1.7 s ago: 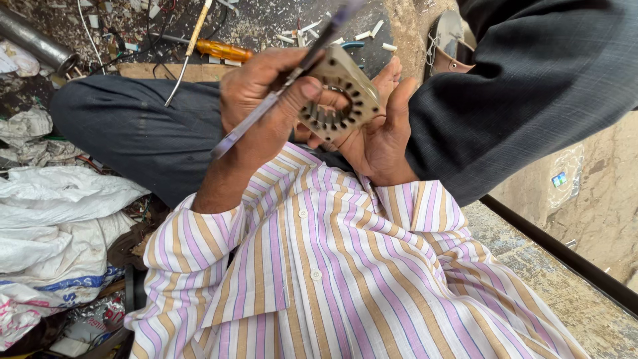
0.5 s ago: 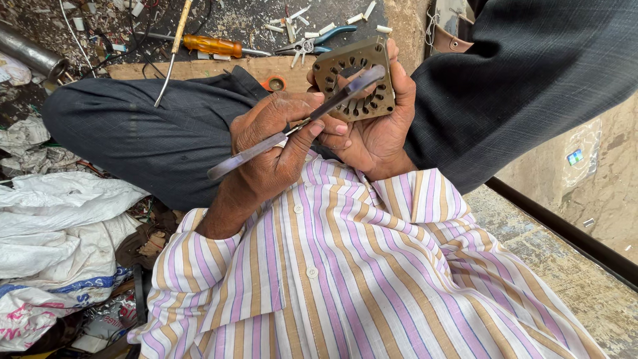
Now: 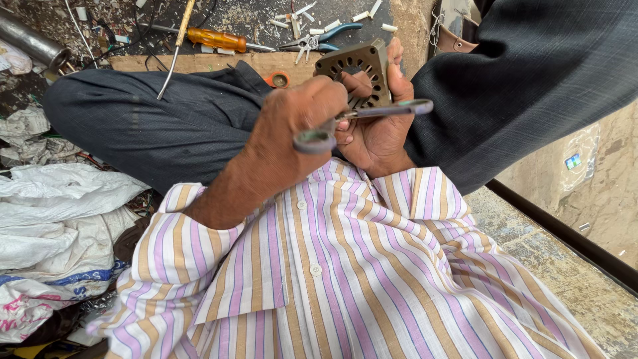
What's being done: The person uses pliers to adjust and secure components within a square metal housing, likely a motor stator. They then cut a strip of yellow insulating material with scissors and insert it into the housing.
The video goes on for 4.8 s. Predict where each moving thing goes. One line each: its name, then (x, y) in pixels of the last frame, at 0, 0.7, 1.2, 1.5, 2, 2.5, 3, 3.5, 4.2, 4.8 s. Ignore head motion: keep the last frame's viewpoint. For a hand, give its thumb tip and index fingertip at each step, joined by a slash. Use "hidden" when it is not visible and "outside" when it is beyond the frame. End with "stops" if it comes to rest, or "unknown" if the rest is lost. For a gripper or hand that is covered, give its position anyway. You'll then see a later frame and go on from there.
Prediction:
square metal stator core: (354, 80) (356, 72) (359, 78) (358, 77) (364, 76) (358, 76) (367, 78) (351, 89) (364, 77) (358, 88)
grey-handled scissors: (341, 117) (332, 144) (311, 128) (339, 143) (288, 123) (326, 135) (300, 129) (327, 118) (307, 132) (323, 108)
left hand: (345, 108)/(333, 118) (341, 128)/(335, 119) (331, 116)/(323, 115) (346, 131)/(338, 129) (323, 107)/(315, 102) (336, 112)/(334, 116) (328, 116)/(323, 114) (330, 112)/(323, 120) (331, 121)/(326, 113) (337, 112)/(320, 118)
right hand: (401, 72)/(366, 66) (395, 47)/(339, 51) (416, 71)/(327, 72) (405, 66)/(351, 54) (414, 61)/(330, 70) (411, 63)/(331, 70) (419, 69)/(336, 76) (407, 71)/(341, 77) (407, 72)/(344, 72) (411, 78)/(357, 103)

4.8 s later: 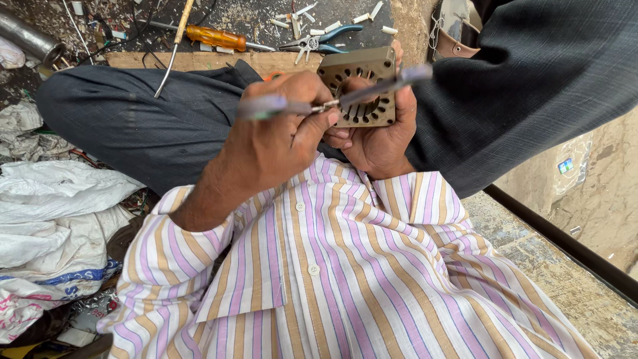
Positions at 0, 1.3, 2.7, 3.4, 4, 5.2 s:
square metal stator core: (359, 88) (372, 82) (373, 82) (358, 86) (369, 85) (364, 82)
grey-handled scissors: (324, 107) (308, 130) (266, 117) (329, 137) (280, 141) (313, 121)
left hand: (338, 111)/(321, 117) (336, 126)/(331, 116) (295, 115)/(289, 103) (339, 125)/(332, 120) (317, 127)/(312, 118) (333, 121)/(327, 110)
right hand: (413, 79)/(358, 102) (423, 70)/(350, 81) (426, 67)/(332, 75) (403, 88)/(369, 69) (424, 72)/(365, 70) (417, 80)/(349, 76)

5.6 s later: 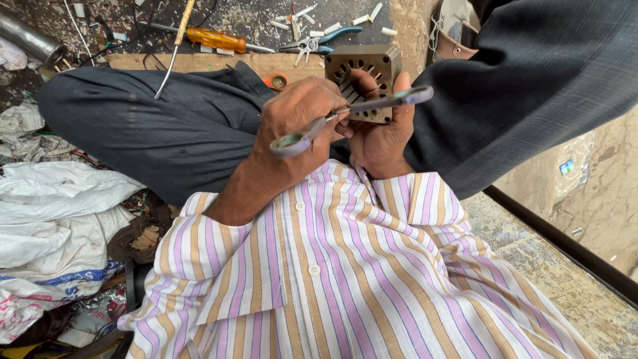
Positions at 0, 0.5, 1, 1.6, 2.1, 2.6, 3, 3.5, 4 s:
square metal stator core: (363, 84) (358, 83) (361, 83) (362, 85) (374, 80) (369, 77) (375, 79) (366, 85) (371, 79)
grey-handled scissors: (337, 112) (330, 122) (333, 120) (333, 137) (300, 128) (337, 152) (286, 121) (319, 115) (338, 150)
left hand: (340, 110)/(333, 110) (339, 121)/(332, 109) (338, 119)/(331, 108) (348, 131)/(338, 109) (322, 124)/(321, 112) (341, 138)/(333, 136) (318, 113)/(315, 111) (333, 109)/(324, 114) (345, 132)/(337, 127)
right hand: (416, 85)/(351, 77) (411, 74)/(346, 75) (416, 75)/(349, 78) (421, 76)/(361, 74) (431, 75)/(357, 84) (426, 64)/(366, 67) (429, 75)/(378, 92) (419, 83)/(361, 84) (418, 73)/(367, 73)

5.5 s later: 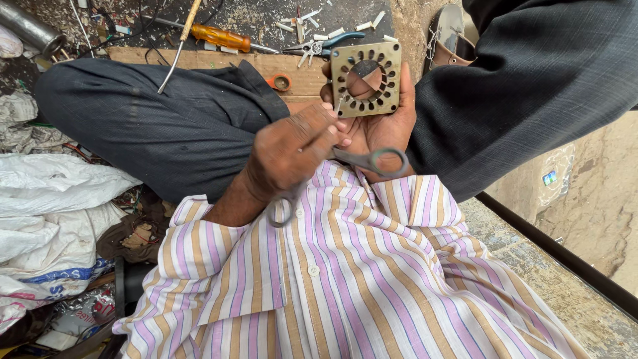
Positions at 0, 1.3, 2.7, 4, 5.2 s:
square metal stator core: (365, 80) (357, 81) (358, 84) (349, 82) (351, 86)
grey-handled scissors: (321, 158) (283, 124) (279, 95) (284, 144) (243, 89)
left hand: (338, 139)/(330, 133) (314, 112)/(306, 108) (307, 107)/(305, 100) (313, 124)/(308, 117) (272, 99)/(264, 89)
right hand: (409, 69)/(332, 75) (404, 61)/(318, 71) (403, 63)/(318, 79) (395, 81)/(354, 66) (406, 72)/(358, 93)

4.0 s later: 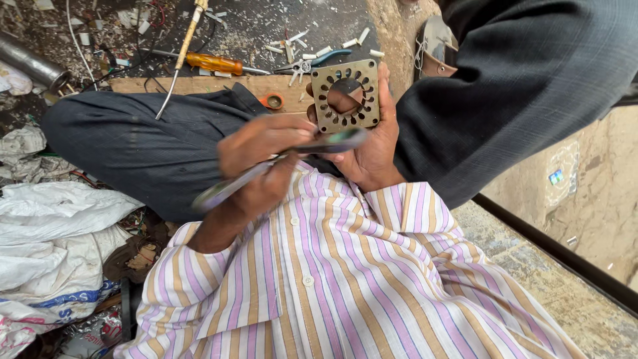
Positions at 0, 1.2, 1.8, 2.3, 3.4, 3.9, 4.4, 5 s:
square metal stator core: (345, 96) (345, 100) (336, 109) (336, 104) (325, 101) (323, 106) (325, 105) (338, 92)
grey-handled scissors: (281, 156) (242, 107) (269, 132) (277, 107) (295, 151) (285, 103) (267, 106) (313, 137)
left hand: (309, 137)/(302, 130) (268, 115)/(261, 106) (299, 124)/(290, 114) (298, 107)/(288, 106) (310, 116)/(303, 112) (302, 97)/(296, 97) (296, 90)/(285, 88) (332, 134)/(326, 132)
right hand: (388, 93)/(349, 81) (396, 84)/(352, 105) (381, 87)/(323, 95) (381, 85)/(315, 105) (364, 79)/(325, 100) (362, 84)/(309, 113) (365, 76)/(306, 106) (387, 78)/(337, 74)

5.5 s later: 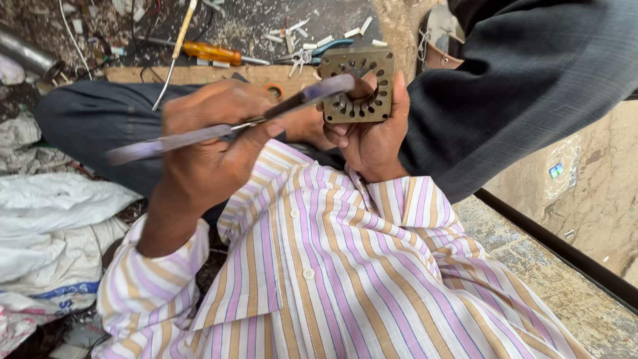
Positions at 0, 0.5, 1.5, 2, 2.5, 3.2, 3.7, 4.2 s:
square metal stator core: (356, 86) (342, 97) (343, 95) (337, 120) outside outside (314, 116) (337, 152)
grey-handled scissors: (245, 125) (306, 146) (250, 114) (212, 77) (219, 64) (232, 37) stops
left hand: (288, 121)/(279, 118) (333, 149)/(324, 146) (288, 121)/(297, 120) (258, 116)/(208, 82) (314, 12)/outside outside (284, 117)/(307, 102) (295, 176)/(288, 121)
right hand: (401, 76)/(340, 80) (395, 87)/(356, 66) (392, 86)/(331, 81) (384, 98)/(315, 113) (362, 98)/(358, 75) (346, 106)/(340, 90) (342, 100)/(335, 82) (365, 173)/(366, 127)

